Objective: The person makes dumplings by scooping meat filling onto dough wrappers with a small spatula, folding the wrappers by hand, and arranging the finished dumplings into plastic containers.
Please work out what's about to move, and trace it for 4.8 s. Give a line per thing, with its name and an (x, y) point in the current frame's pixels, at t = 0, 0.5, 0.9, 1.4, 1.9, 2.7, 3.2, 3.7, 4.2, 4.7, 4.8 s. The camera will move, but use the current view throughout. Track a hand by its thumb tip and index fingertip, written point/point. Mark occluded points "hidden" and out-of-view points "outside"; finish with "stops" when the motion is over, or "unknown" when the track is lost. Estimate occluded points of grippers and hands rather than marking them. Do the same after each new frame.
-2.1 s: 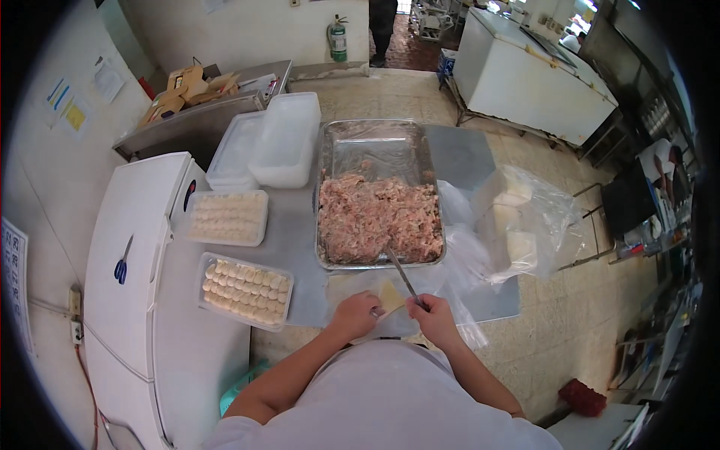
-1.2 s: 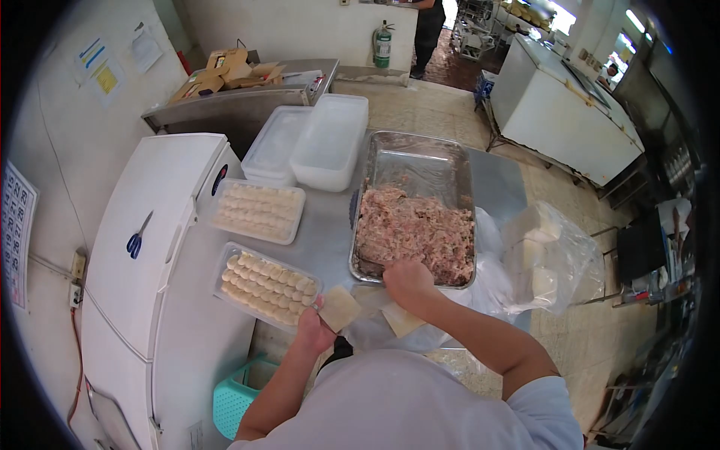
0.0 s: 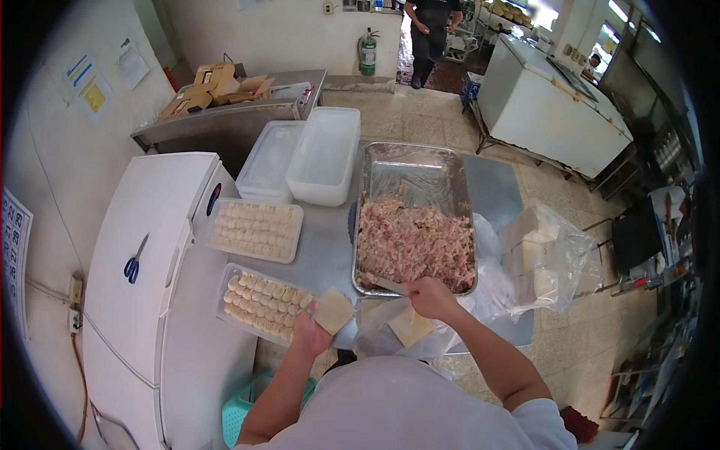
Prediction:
small metal spatula: (393, 287) (387, 288) (382, 295) (360, 299) (350, 297) (390, 303) (426, 309) (402, 297) (397, 294) (402, 282) (407, 286)
dumpling wrapper: (333, 310) (336, 306) (345, 289) (325, 285) (324, 288) (370, 281) (379, 291) (390, 312) (382, 324) (378, 319) (365, 315)
left hand: (316, 301)/(335, 293) (319, 295)/(336, 289) (329, 276)/(346, 271) (303, 282)/(319, 271) (300, 280)/(317, 274) (373, 307)/(376, 296) (402, 310)/(392, 299) (370, 291)/(395, 313) (401, 329)/(400, 327) (394, 322)/(399, 326) (378, 313)/(388, 319)
right hand: (413, 294)/(406, 290) (408, 298)/(400, 291) (403, 309)/(394, 296) (395, 324)/(379, 305) (392, 320)/(374, 302) (412, 327)/(404, 312) (458, 333)/(449, 319) (400, 327)/(399, 315) (400, 319)/(398, 319) (407, 310)/(408, 315) (409, 311)/(413, 318)

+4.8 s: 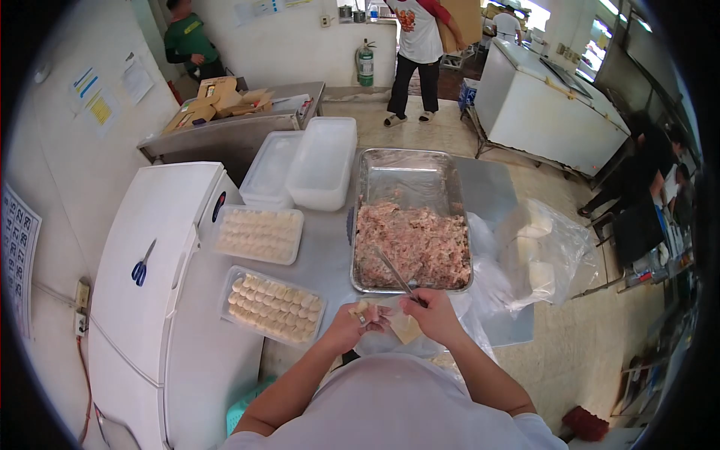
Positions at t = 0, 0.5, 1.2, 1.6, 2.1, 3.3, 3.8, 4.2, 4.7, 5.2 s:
small metal spatula: (399, 279) (375, 303) (342, 304) (344, 306) (354, 306) (480, 323) (496, 334) (498, 307) (394, 307) (263, 310)
dumpling wrapper: (361, 308) (300, 308) (230, 276) (233, 274) (229, 274) hidden hidden hidden hidden hidden
clear plastic sheet: hidden hidden hidden hidden hidden (493, 291) (479, 298) (465, 313) (374, 314) (266, 312)
left hand: (373, 305)/(383, 313) (293, 293)/(300, 309) (236, 279)/(230, 276) (238, 279)/(235, 282) (230, 273)/(228, 270) (418, 329)/(426, 321) (480, 302)/(481, 301) (469, 325)/(468, 320) (358, 323)/(355, 315) (238, 300)/(240, 292)
right hand: (403, 302)/(407, 310) (380, 322)/(383, 330) (350, 325)/(354, 333) (353, 329)/(356, 336) (361, 328)/(364, 337) (478, 334)/(481, 338) (491, 363)/(492, 360) (487, 312)/(478, 310) (377, 320)/(379, 320) (260, 331)/(265, 330)

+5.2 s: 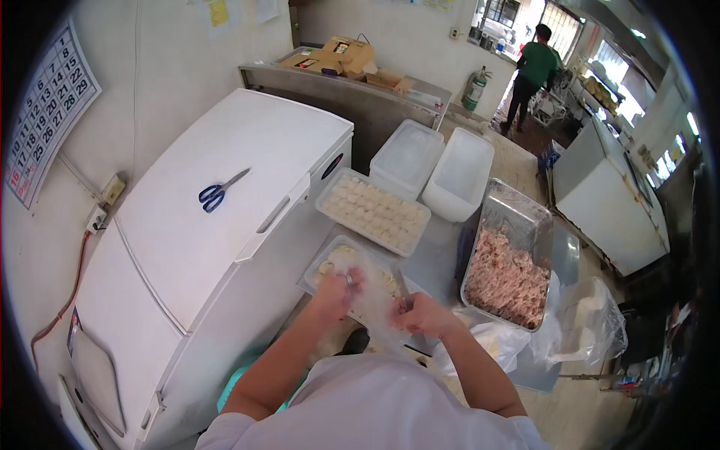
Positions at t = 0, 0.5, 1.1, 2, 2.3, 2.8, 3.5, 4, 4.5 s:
small metal spatula: (403, 299) (403, 278) (422, 271) (450, 297) (456, 299) (451, 304) (448, 311) (471, 312) (466, 319)
clear plastic sheet: (371, 297) (377, 279) (367, 289) (369, 291) (369, 290) (370, 290) (375, 294) (373, 292) (380, 294)
left hand: (351, 276)/(356, 268) (368, 247)/(376, 237) (335, 253)/(337, 249) (310, 251)/(319, 234) (311, 249)/(313, 246) (321, 243)/(321, 234) (359, 279)/(362, 269) (380, 311)/(381, 285) (391, 317)/(395, 294)
right hand: (392, 320)/(394, 320) (389, 286)/(388, 287) (408, 292)/(412, 293) (427, 307)/(433, 305) (435, 304)/(436, 307) (434, 312)/(433, 314) (434, 314)/(432, 317) (459, 311)/(458, 312) (457, 317)/(451, 317)

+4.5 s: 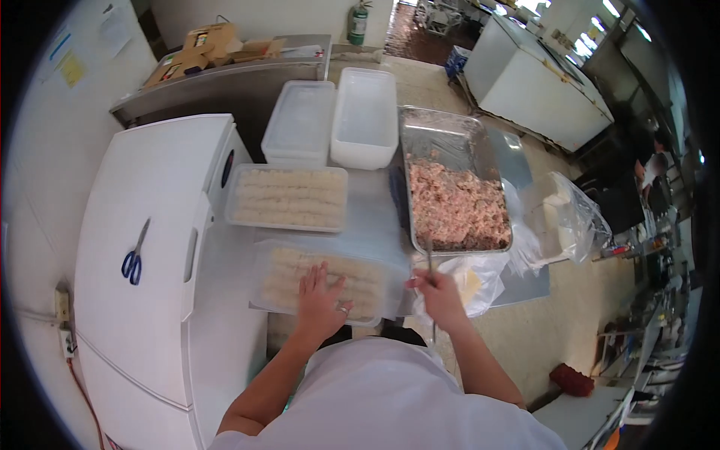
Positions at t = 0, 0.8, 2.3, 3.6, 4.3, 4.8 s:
small metal spatula: (431, 276) (483, 270) (455, 289) (426, 294) (409, 285) (409, 277)
clear plastic sheet: (331, 281) (332, 281) (314, 285) (330, 290) (323, 286) (317, 286)
left hand: (351, 304)/(344, 279) (391, 304)/(382, 292) (373, 315)/(372, 301) (315, 297)/(309, 279) (309, 301)/(294, 273) (244, 273)/(239, 279)
right hand: (419, 279)/(413, 279) (484, 282)/(487, 280) (444, 301)/(445, 292) (410, 307)/(413, 312) (393, 301)/(397, 303) (393, 292)/(395, 294)

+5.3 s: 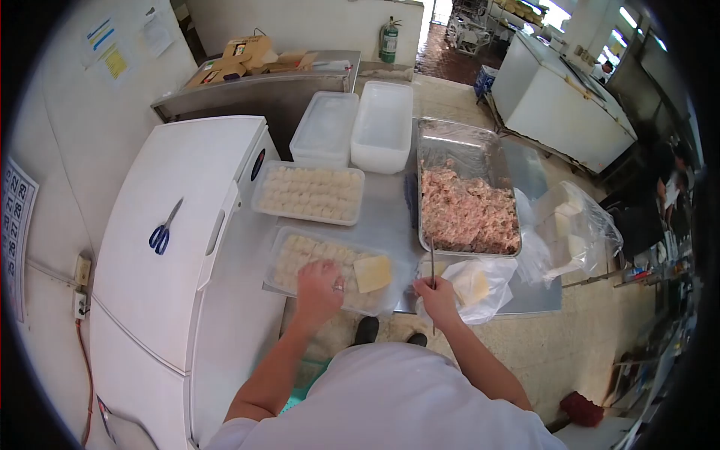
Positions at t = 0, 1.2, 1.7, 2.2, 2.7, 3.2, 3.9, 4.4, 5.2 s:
small metal spatula: (433, 274) (501, 290) (528, 309) (525, 309) (511, 283) (505, 267) (504, 266) (491, 262) (530, 252)
dumpling wrapper: hidden hidden (488, 283) (489, 283) (484, 280) (483, 284) (480, 285) (481, 285) (425, 277)
left hand: (341, 282)/(338, 271) (468, 321)/(467, 315) (491, 297)/(486, 288) (491, 294)/(486, 290) (486, 290)/(482, 287) (485, 294)/(481, 289) (479, 286)/(475, 284) (474, 282)/(473, 281) (419, 268)/(420, 266)
right hand: (417, 283)/(417, 288) (499, 307)/(492, 309) (532, 315)/(525, 318) (527, 317)/(520, 320) (514, 296)/(506, 299) (498, 283)/(495, 285) (504, 282)/(501, 288) (491, 282)/(489, 287) (532, 263)/(527, 252)

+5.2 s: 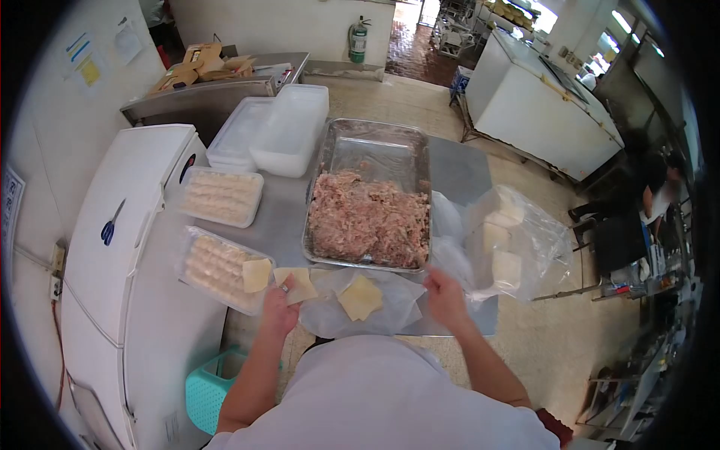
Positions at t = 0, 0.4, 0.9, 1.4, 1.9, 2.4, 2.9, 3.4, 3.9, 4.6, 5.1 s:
small metal spatula: (429, 270) (420, 265) (415, 254) (408, 252) (401, 258) (390, 260) (367, 269) (362, 268) (350, 282) (362, 267) (343, 274)
dumpling wrapper: (296, 285) (335, 297) (334, 295) (330, 296) (328, 296) (334, 283) (334, 256) (337, 258) (327, 268) (343, 301) (277, 294)
left hand: (286, 275)/(293, 273) (329, 291)/(336, 285) (324, 283)/(335, 281) (317, 281)/(333, 281) (314, 283)/(331, 282) (318, 268)/(340, 267) (313, 245)/(332, 240) (313, 243)/(334, 242) (341, 286)/(338, 272) (364, 314)/(351, 305) (289, 288)/(288, 298)
right hand: (430, 283)/(425, 269) (431, 273)/(432, 275) (430, 266)/(430, 268) (432, 259)/(429, 259) (419, 266)/(419, 266) (411, 270)/(403, 261) (405, 293)/(388, 277) (387, 291)/(371, 277) (376, 296)/(364, 287) (357, 301)/(357, 299) (342, 305)/(345, 301)

